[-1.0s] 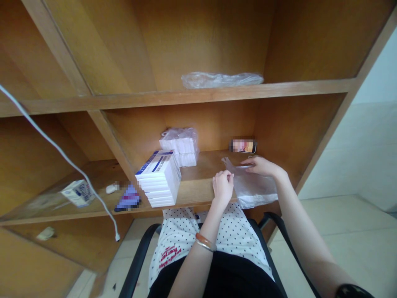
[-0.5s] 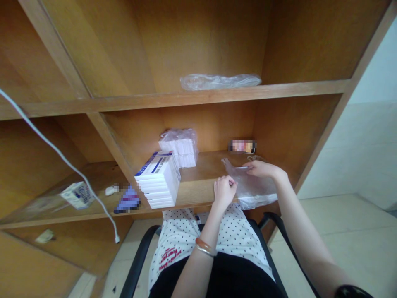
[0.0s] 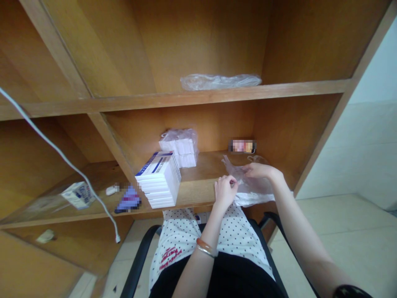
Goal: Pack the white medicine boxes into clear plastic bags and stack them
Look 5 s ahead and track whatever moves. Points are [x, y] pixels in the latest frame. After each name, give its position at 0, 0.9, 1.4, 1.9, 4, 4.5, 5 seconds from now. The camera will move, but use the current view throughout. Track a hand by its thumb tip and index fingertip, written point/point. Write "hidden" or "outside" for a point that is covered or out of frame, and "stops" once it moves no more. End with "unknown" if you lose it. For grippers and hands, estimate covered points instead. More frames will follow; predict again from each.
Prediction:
clear plastic bag: [251, 184] [231, 191] [228, 207] [220, 194] hidden [221, 172] [222, 189]
left hand: [237, 183]/[237, 184] [211, 183]/[212, 177] [219, 181]/[220, 180] [206, 174]/[209, 175] unknown
right hand: [245, 176]/[239, 174] [231, 178]/[228, 178] [223, 175]/[219, 172] [234, 175]/[235, 168] unknown

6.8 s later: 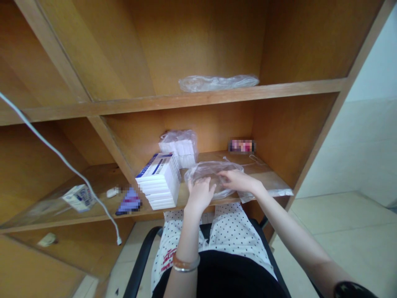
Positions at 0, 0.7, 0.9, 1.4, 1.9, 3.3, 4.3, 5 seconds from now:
clear plastic bag: [214, 177] [216, 179] [214, 183] [212, 186] [211, 187] [209, 180] stops
left hand: [213, 185]/[212, 178] [214, 186]/[219, 178] [211, 186]/[215, 175] [212, 185]/[212, 181] [207, 186]/[208, 180] [207, 185]/[204, 188] [198, 189]/[195, 179] [201, 193]/[205, 184]
right hand: [222, 185]/[217, 175] [225, 187]/[216, 179] [223, 186]/[213, 183] [220, 185]/[213, 183] [220, 184]/[215, 182] [218, 180]/[225, 182] [224, 177]/[218, 174] [217, 187]/[220, 184]

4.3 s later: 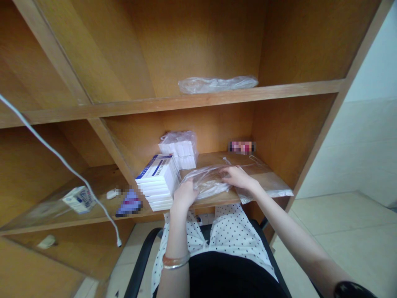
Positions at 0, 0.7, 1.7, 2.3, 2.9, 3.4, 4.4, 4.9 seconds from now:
bunch of white medicine boxes: [157, 172] [157, 172] [157, 172] [160, 170] [160, 170] [160, 169] [152, 167] [205, 165]
left hand: [198, 190]/[195, 180] [201, 194]/[205, 185] [199, 197]/[202, 184] [175, 180]/[159, 168] [171, 178]/[161, 173] [172, 179]/[164, 176] [155, 179]/[144, 182] [222, 189]/[212, 185]
right hand: [224, 178]/[218, 175] [217, 188]/[221, 185] [227, 189]/[218, 178] [222, 188]/[216, 177] [219, 184]/[215, 178] [219, 183]/[215, 178] [213, 178]/[209, 173] [213, 162]/[203, 164]

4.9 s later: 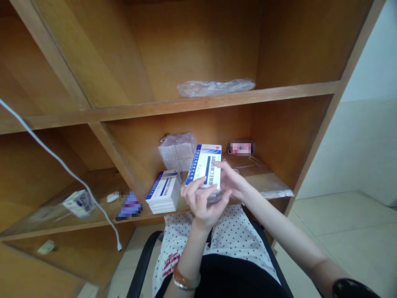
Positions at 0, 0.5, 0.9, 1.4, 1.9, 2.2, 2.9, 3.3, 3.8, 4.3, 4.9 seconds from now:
clear plastic bag: [210, 191] [213, 192] [217, 198] [212, 195] [214, 196] [213, 194] [211, 190] [213, 187] [211, 182] [210, 183] [212, 177]
bunch of white medicine boxes: [205, 167] [214, 157] [209, 180] [213, 184] [212, 186] [213, 185] stops
left hand: [222, 191]/[213, 187] [194, 188]/[196, 186] [195, 192]/[192, 179] [190, 196]/[186, 177] [192, 181]/[195, 172] [202, 180]/[197, 173] [192, 180]/[185, 170] [184, 182]/[190, 169] [172, 175]/[175, 172] [174, 168]/[174, 164] [182, 155]/[183, 158]
right hand: [213, 164]/[203, 166] [220, 171]/[222, 146] [217, 187]/[203, 166] [213, 188]/[201, 172] [209, 190]/[201, 171] [210, 169]/[211, 164] [228, 161]/[223, 169] [238, 182]/[235, 180] [245, 162]/[240, 167] [237, 175]/[243, 181] [230, 143]/[232, 149]

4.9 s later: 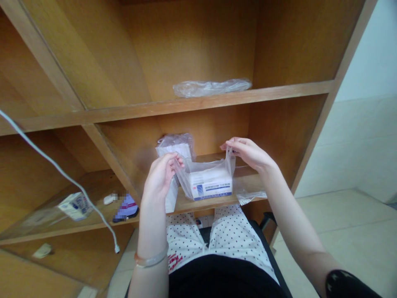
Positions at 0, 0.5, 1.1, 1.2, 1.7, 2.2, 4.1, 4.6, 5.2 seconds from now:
clear plastic bag: [208, 178] [206, 181] [209, 187] [209, 185] [205, 186] [202, 189] [207, 183] [207, 173] [202, 174]
bunch of white medicine boxes: [210, 183] [208, 184] [209, 189] [209, 188] [205, 188] [203, 191] [207, 184] [207, 174] [202, 174]
left hand: [178, 156]/[179, 159] [184, 156]/[185, 152] [208, 168]/[204, 156] [205, 167]/[200, 157] [195, 166]/[196, 163] [202, 172]/[203, 168] [197, 181]/[190, 184] [203, 177]/[199, 170] [203, 187]/[196, 170]
right hand: [226, 143]/[228, 149] [209, 150]/[206, 145] [201, 161]/[200, 165] [203, 159]/[202, 164] [202, 169]/[199, 170] [205, 178]/[200, 172] [225, 174]/[220, 168] [215, 176]/[220, 171] [208, 178]/[212, 178]

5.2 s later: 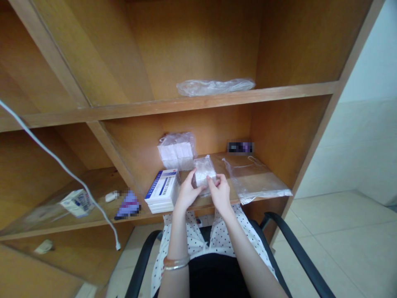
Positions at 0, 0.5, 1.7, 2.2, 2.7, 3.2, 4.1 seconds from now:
clear plastic bag: [204, 172] [199, 163] [201, 154] stops
bunch of white medicine boxes: [204, 173] [199, 164] [201, 155] stops
clear plastic bag: [259, 180] [259, 180] [259, 180] [259, 180] [258, 180] [239, 181] [228, 197]
left hand: [205, 186]/[198, 169] [199, 176]/[199, 175] [201, 171]/[199, 164] [200, 169]/[194, 161] [200, 170]/[197, 163] [195, 169]/[197, 164] [216, 179]/[219, 171]

